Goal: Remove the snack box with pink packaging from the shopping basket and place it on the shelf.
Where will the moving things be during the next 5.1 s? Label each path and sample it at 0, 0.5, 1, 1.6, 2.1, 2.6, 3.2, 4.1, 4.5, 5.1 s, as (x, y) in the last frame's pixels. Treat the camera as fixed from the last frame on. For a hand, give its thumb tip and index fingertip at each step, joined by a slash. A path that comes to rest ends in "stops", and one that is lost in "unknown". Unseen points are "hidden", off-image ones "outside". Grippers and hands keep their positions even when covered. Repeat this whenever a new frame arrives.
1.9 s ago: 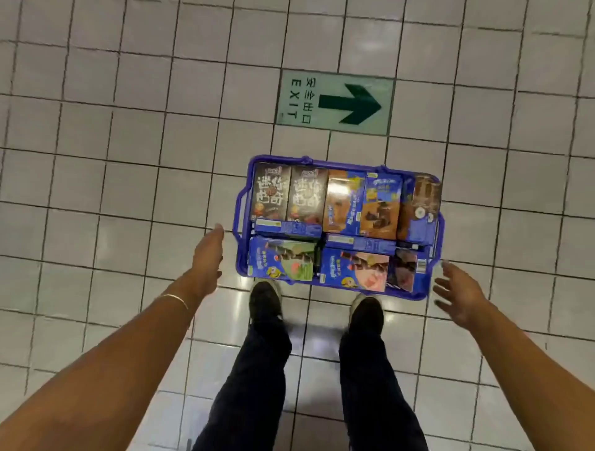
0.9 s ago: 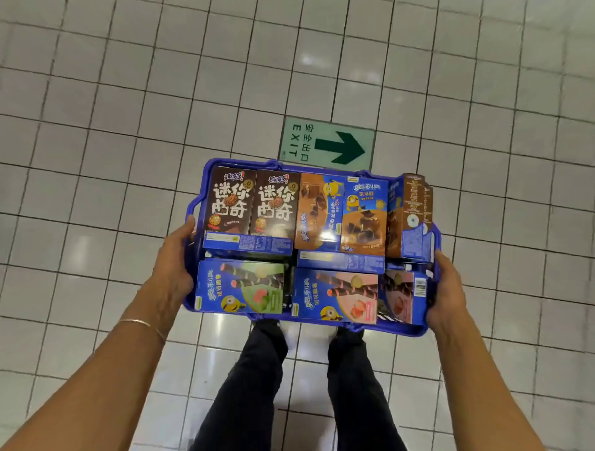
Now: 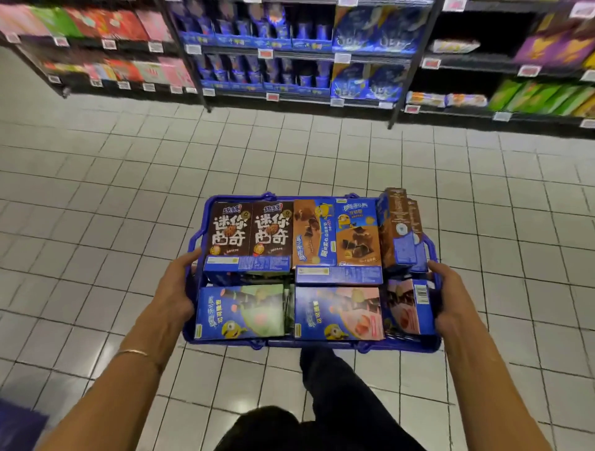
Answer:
blue shopping basket of snacks: (313, 272) (293, 117) (290, 61) (297, 88) (300, 108) (299, 107) (295, 101) stops
pink strawberry wafer roll box: (338, 312) (338, 312) (338, 312) (338, 312) (338, 312) (338, 312) (338, 312) (291, 87) stops
pink strawberry wafer roll box: hidden hidden hidden hidden hidden hidden hidden (306, 118) (311, 115) (304, 84)
left hand: (207, 248)/(219, 262) (214, 108)/(220, 119) (231, 49)/(237, 58) (257, 82)/(261, 87) (263, 102)/(266, 104) (263, 89)/(260, 97) (299, 97)/(296, 91) (291, 86)/(291, 84) (286, 82)/(290, 83) (286, 84)/(289, 85)
right hand: (422, 262)/(407, 272) (375, 103)/(366, 119) (355, 61)/(347, 72) (342, 85)/(336, 93) (337, 106)/(336, 113) (337, 103)/(336, 111) (327, 106)/(334, 105) (311, 114)/(315, 115) (316, 111)/(319, 110) (304, 92)/(304, 90)

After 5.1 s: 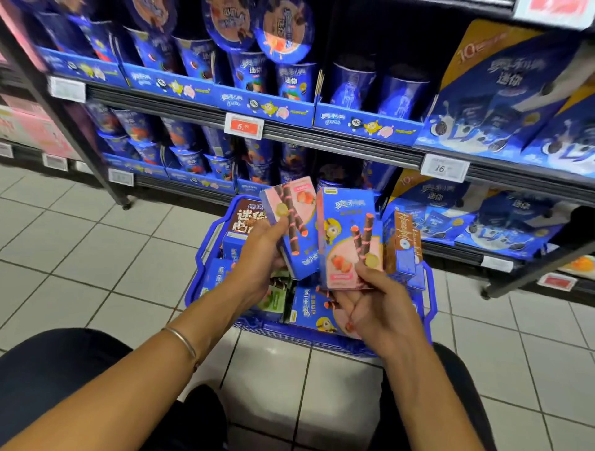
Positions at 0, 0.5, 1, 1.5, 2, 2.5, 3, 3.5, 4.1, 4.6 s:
pink strawberry wafer roll box: (296, 226) (298, 235) (305, 283) (292, 248) hidden hidden hidden hidden hidden hidden
pink strawberry wafer roll box: (351, 239) (356, 247) (339, 244) (324, 252) (283, 228) (289, 231) (279, 224) (275, 236) hidden hidden
pink strawberry wafer roll box: (321, 312) (321, 312) (321, 312) (321, 312) (321, 312) (340, 313) (387, 292) (323, 243) (303, 231) (306, 233)
left hand: (287, 220)/(297, 225) (249, 182)/(305, 215) (317, 243)/(318, 247) (326, 259)/(307, 232) (278, 216)/(298, 224) (289, 217)/(302, 224) (280, 214)/(290, 225) (286, 211)/(300, 224) (305, 226)/(293, 222) (298, 224)/(308, 230)
right hand: (350, 268)/(345, 252) (358, 255)/(356, 249) (346, 249)/(344, 247) (328, 256)/(344, 239) (358, 300)/(373, 302) (348, 303)/(372, 296) (403, 264)/(404, 259) (327, 241)/(341, 233) (321, 230)/(311, 226) (339, 274)/(341, 263)

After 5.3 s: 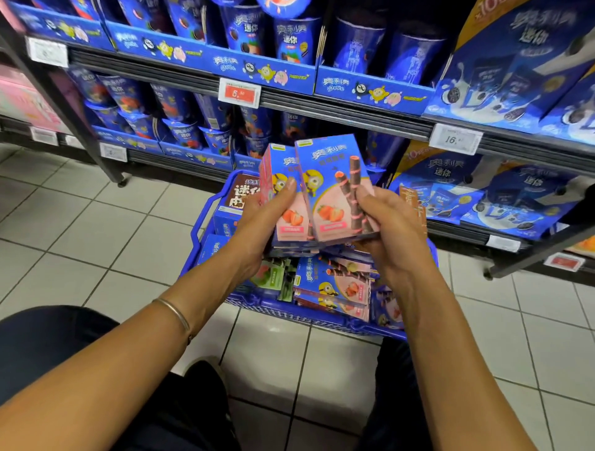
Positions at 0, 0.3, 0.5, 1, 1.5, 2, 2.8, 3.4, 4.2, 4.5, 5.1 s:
pink strawberry wafer roll box: (286, 195) (226, 55) hidden hidden hidden hidden hidden hidden hidden hidden hidden
pink strawberry wafer roll box: (337, 189) (316, 193) (304, 188) hidden hidden hidden hidden hidden hidden hidden hidden
left hand: (295, 185)/(295, 192) (294, 185)/(289, 193) (282, 188)/(279, 193) outside/(224, 23) unknown
right hand: (355, 192)/(348, 193) (325, 202)/(317, 198) (318, 203)/(310, 199) outside unknown

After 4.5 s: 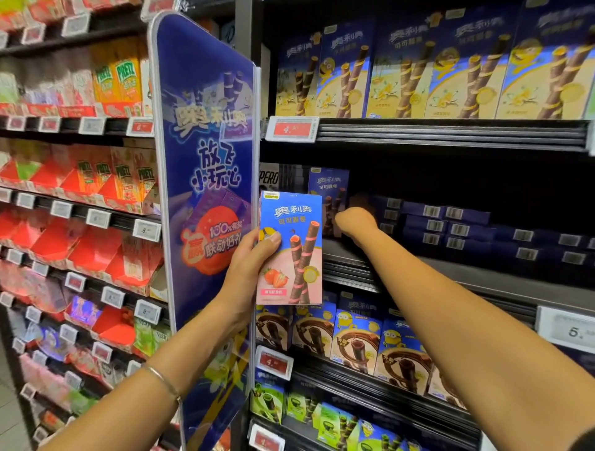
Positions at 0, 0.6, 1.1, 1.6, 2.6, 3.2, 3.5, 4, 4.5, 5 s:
pink strawberry wafer roll box: hidden hidden (295, 210) (305, 226) (305, 209) (311, 211) (314, 211) (349, 214) (421, 206) (422, 217)
pink strawberry wafer roll box: (290, 248) (346, 244) (415, 250) (427, 212) (371, 208) (368, 209) (370, 210) (439, 209) stops
pink strawberry wafer roll box: (328, 199) (363, 195) stops
left hand: (278, 239)/(286, 238) (309, 228)/(311, 229) (308, 208)/(326, 222) (290, 199)/(309, 219) (284, 185)/(299, 202) (289, 184)/(318, 202) (292, 185)/(320, 203) (333, 185)/(360, 203) (328, 196)/(336, 204) (320, 190)/(321, 194)
right hand: (340, 219)/(350, 212) (333, 237)/(337, 232) (358, 236)/(362, 230) (400, 215)/(401, 211) (380, 204)/(389, 203) (375, 218)/(387, 207) (380, 214)/(392, 206) (366, 210)/(373, 209) (437, 209)/(442, 202) (445, 225)/(443, 228)

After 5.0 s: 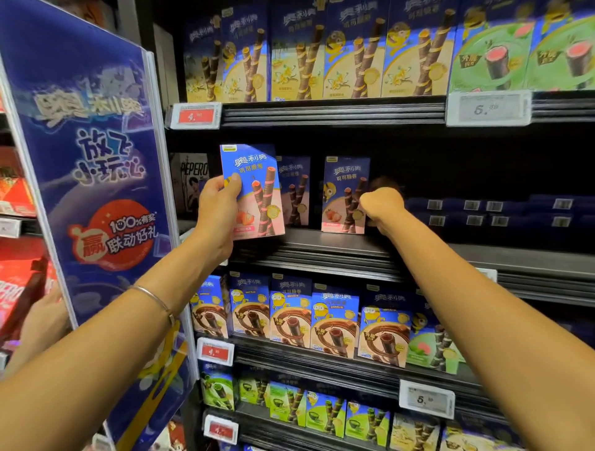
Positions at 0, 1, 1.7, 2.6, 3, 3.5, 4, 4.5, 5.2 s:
pink strawberry wafer roll box: (253, 191) (256, 190) (327, 182) (380, 196) (375, 195) (372, 195) (371, 194) (375, 194) hidden
pink strawberry wafer roll box: (345, 195) (330, 192) hidden (330, 192) (330, 192) (330, 192) (330, 192) (330, 192) hidden
left hand: (234, 176)/(240, 180) (238, 177)/(243, 180) (313, 168)/(315, 177) (314, 198)/(315, 137) (311, 200)/(315, 148) (312, 196)/(315, 145) (317, 190)/(312, 145) (321, 166)/(309, 159) outside
right hand: (363, 201)/(363, 204) (340, 196)/(351, 187) (336, 182)/(343, 182) (390, 210)/(400, 197) (384, 200)/(395, 196) (383, 199)/(391, 195) (380, 197)/(390, 197) (400, 176)/(400, 175) outside

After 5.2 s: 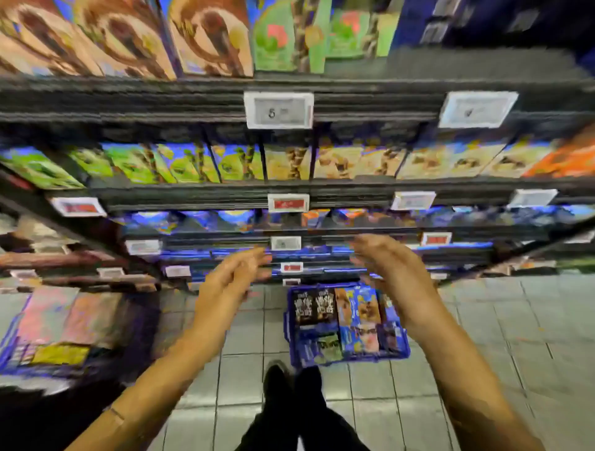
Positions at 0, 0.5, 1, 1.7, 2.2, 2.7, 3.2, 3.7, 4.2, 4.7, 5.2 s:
pink strawberry wafer roll box: (360, 338) (360, 338) (360, 351) (381, 348) (351, 333) (351, 337) (344, 326) (343, 332) hidden hidden hidden
pink strawberry wafer roll box: hidden hidden hidden (361, 347) (361, 347) (360, 349) (377, 328) (353, 321) (347, 321) (349, 328) (348, 327)
left hand: (256, 257)/(263, 251) (307, 311)/(311, 316) (335, 300)/(340, 307) (357, 333)/(357, 318) (346, 316)/(345, 312) (345, 316)/(347, 316) (335, 304)/(343, 306) (350, 311)/(354, 309) (350, 315)/(345, 311) (352, 321)/(349, 317) (350, 319)/(349, 317)
right hand: (364, 244)/(352, 242) (370, 340)/(370, 338) (365, 330)/(369, 330) (391, 326)/(385, 323) (365, 336)/(373, 333) (363, 343)/(371, 336) (391, 323)/(387, 320) (363, 318)/(364, 323) (362, 336)/(368, 341) (363, 341)/(372, 336) (365, 347)/(370, 335)

